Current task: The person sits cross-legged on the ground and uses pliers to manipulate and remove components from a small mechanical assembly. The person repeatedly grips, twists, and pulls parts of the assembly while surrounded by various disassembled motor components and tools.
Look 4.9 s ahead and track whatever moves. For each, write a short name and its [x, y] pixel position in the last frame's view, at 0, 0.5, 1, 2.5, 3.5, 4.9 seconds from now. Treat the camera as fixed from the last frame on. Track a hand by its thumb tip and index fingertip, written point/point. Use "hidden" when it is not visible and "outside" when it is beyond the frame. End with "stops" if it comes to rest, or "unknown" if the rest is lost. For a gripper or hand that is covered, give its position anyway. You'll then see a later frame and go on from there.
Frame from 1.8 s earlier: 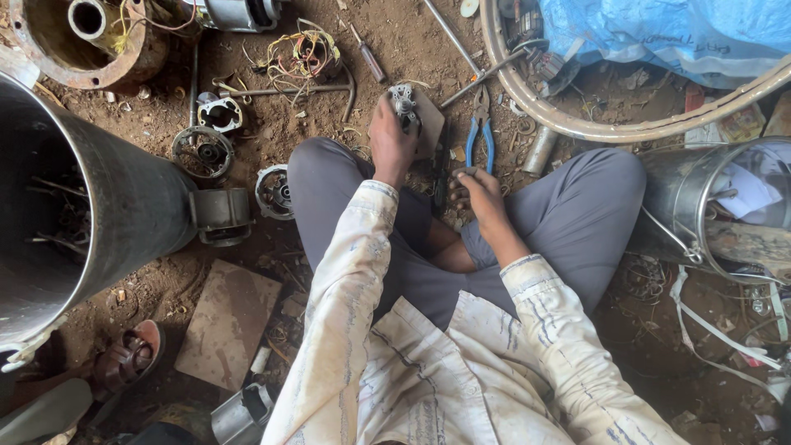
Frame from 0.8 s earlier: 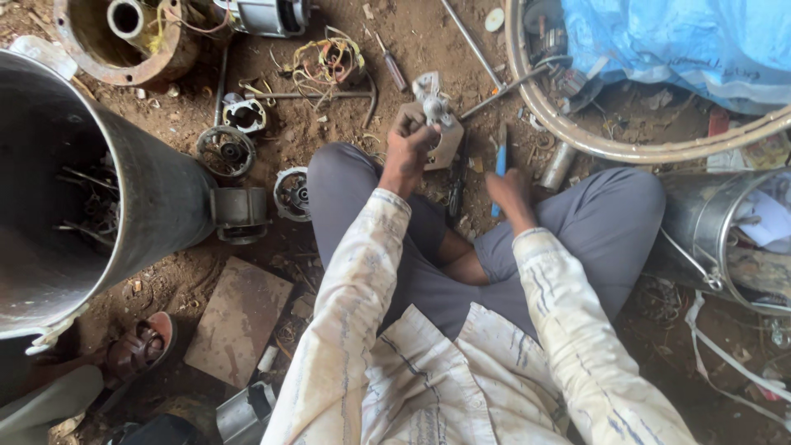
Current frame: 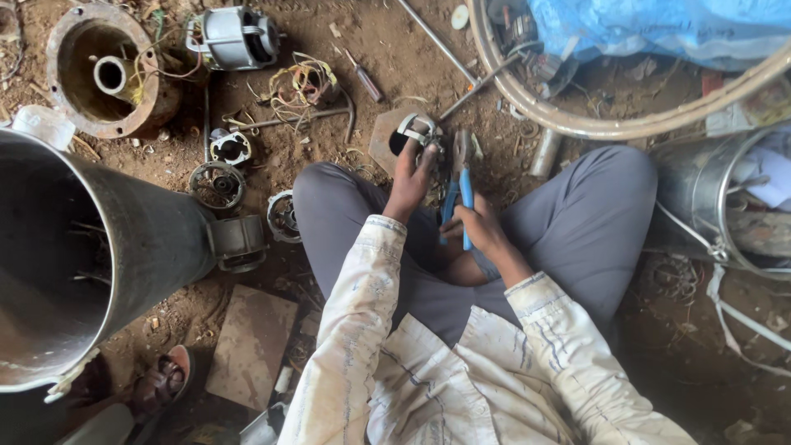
blue-handled pliers: [461, 183] [451, 179] [451, 178] [450, 197] [452, 195] [445, 187]
small metal motor bracket assembly: [420, 132] [419, 134] [425, 140] [419, 156] [417, 153] [402, 156]
left hand: [432, 148]/[426, 128] [436, 153]/[429, 137] [431, 155]/[431, 136] [440, 162]/[422, 136] [437, 158]/[434, 147] [397, 149]/[405, 141]
right hand: [457, 209]/[453, 197] [444, 209]/[441, 198] [445, 205]/[447, 193] [441, 224]/[438, 210] [439, 228]/[442, 189] [446, 223]/[454, 182]

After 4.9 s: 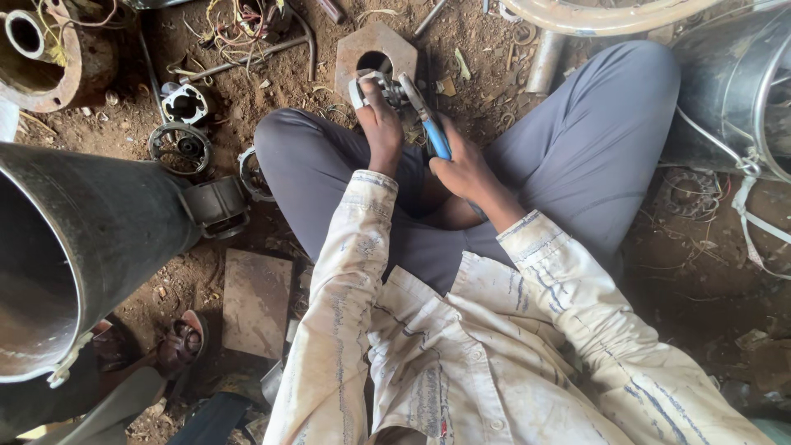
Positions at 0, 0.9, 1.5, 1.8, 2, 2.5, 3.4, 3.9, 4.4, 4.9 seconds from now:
small metal motor bracket assembly: [376, 91] [378, 92] [380, 91] [384, 91] [385, 91] [381, 91] [368, 112] [371, 104] [380, 101] [383, 102]
left hand: [368, 83]/[377, 72] [398, 81]/[399, 77] [399, 82]/[407, 95] [406, 84]/[407, 98] [407, 85]/[406, 97] [397, 81]/[406, 91] [358, 96]/[393, 106] [374, 93]/[392, 96] [398, 92]/[398, 78] [403, 93]/[404, 80]
right hand: [437, 163]/[442, 113] [424, 152]/[440, 129] [435, 157]/[438, 143] [437, 157]/[437, 144] [436, 158]/[437, 143] [432, 155]/[441, 131] [422, 163]/[438, 127] [429, 161]/[435, 125] [434, 162]/[438, 151] [436, 162]/[442, 154]

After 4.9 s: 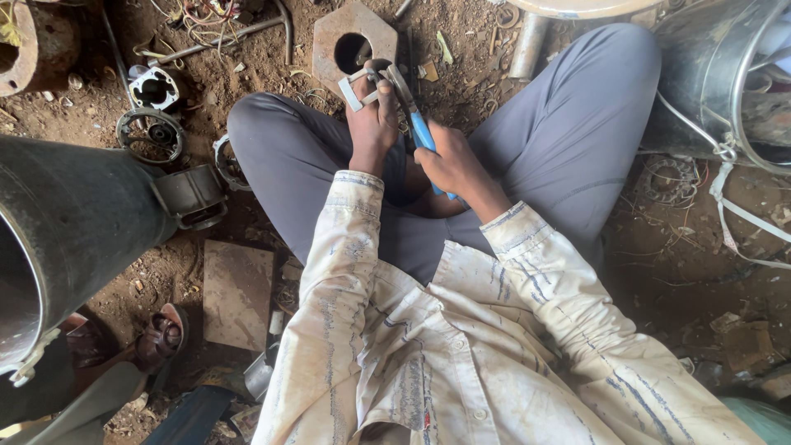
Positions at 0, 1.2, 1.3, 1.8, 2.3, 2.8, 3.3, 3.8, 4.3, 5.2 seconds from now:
blue-handled pliers: [418, 121] [509, 148] [535, 159] [563, 181] [562, 178] [569, 172] [576, 173] [576, 170] [565, 173] [551, 190]
small metal motor bracket assembly: [365, 89] [455, 119] [478, 133] [525, 150] [520, 148] [533, 130] [544, 129] [543, 126] [520, 148] [484, 161]
left hand: [385, 80]/[386, 66] [497, 136]/[469, 73] [522, 153]/[485, 75] [580, 154]/[531, 131] [571, 133]/[531, 126] [577, 126]/[539, 102] [602, 136]/[542, 117] [569, 122]/[547, 112] [543, 129]/[533, 129] [493, 150]/[493, 136]
right hand: [420, 151]/[426, 143] [497, 177]/[508, 184] [521, 183]/[532, 188] [542, 203]/[549, 207] [533, 204]/[547, 199] [541, 195]/[550, 207] [548, 191]/[553, 205] [549, 193]/[554, 204] [540, 203]/[551, 203] [529, 206]/[554, 188]

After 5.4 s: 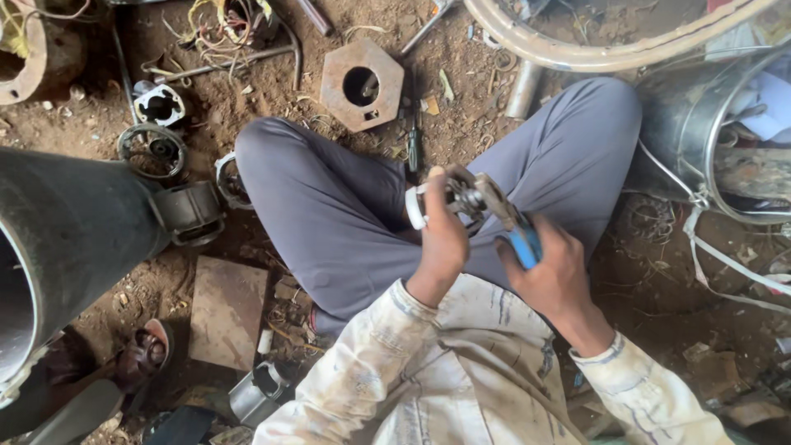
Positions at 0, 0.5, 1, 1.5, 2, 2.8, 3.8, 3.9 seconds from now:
blue-handled pliers: [514, 227] [472, 213] [448, 205] [456, 187] stops
small metal motor bracket assembly: [445, 203] [401, 204] [358, 150] [359, 144] [360, 147] [373, 139] [380, 121] [380, 120]
left hand: [435, 182]/[453, 182] [372, 159]/[415, 185] [311, 114]/[383, 144] [310, 107]/[390, 121] [361, 123]/[398, 123] [401, 140]/[384, 140] [385, 124]/[390, 132] [381, 120]/[390, 129]
right hand: [504, 242]/[524, 218] [481, 231]/[472, 197] [452, 241]/[425, 213] [454, 213]/[432, 186] stops

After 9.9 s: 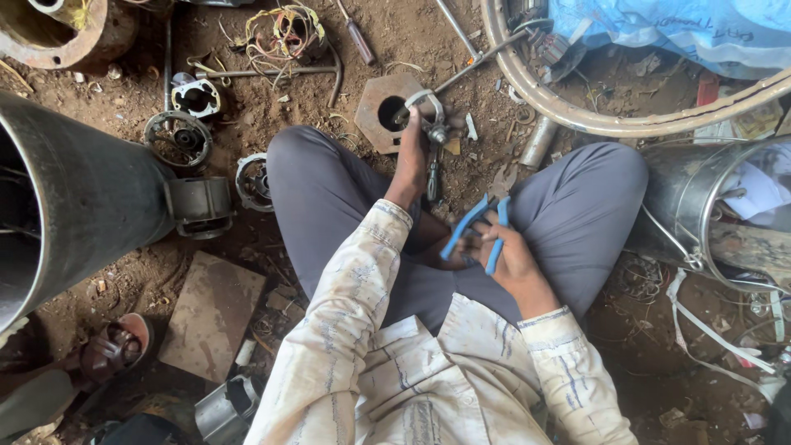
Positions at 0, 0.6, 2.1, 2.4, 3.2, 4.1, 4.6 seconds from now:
blue-handled pliers: [487, 215] [486, 201] [458, 190] [422, 128] [428, 133] [420, 111] [417, 115]
small metal motor bracket assembly: [428, 116] [415, 102] [396, 103] [388, 104] [388, 93] stops
left hand: [416, 110]/[450, 108] [422, 108]/[423, 93] [385, 88]/[379, 90] [358, 75]/[340, 63] [384, 70]/[381, 90] [379, 82]/[356, 67] [383, 85]/[359, 70]
right hand: [487, 234]/[472, 215] [485, 227]/[468, 202] [454, 208]/[450, 199] [422, 155]/[432, 150] [424, 159]/[438, 145] [432, 136]/[442, 121] [429, 143]/[442, 134]

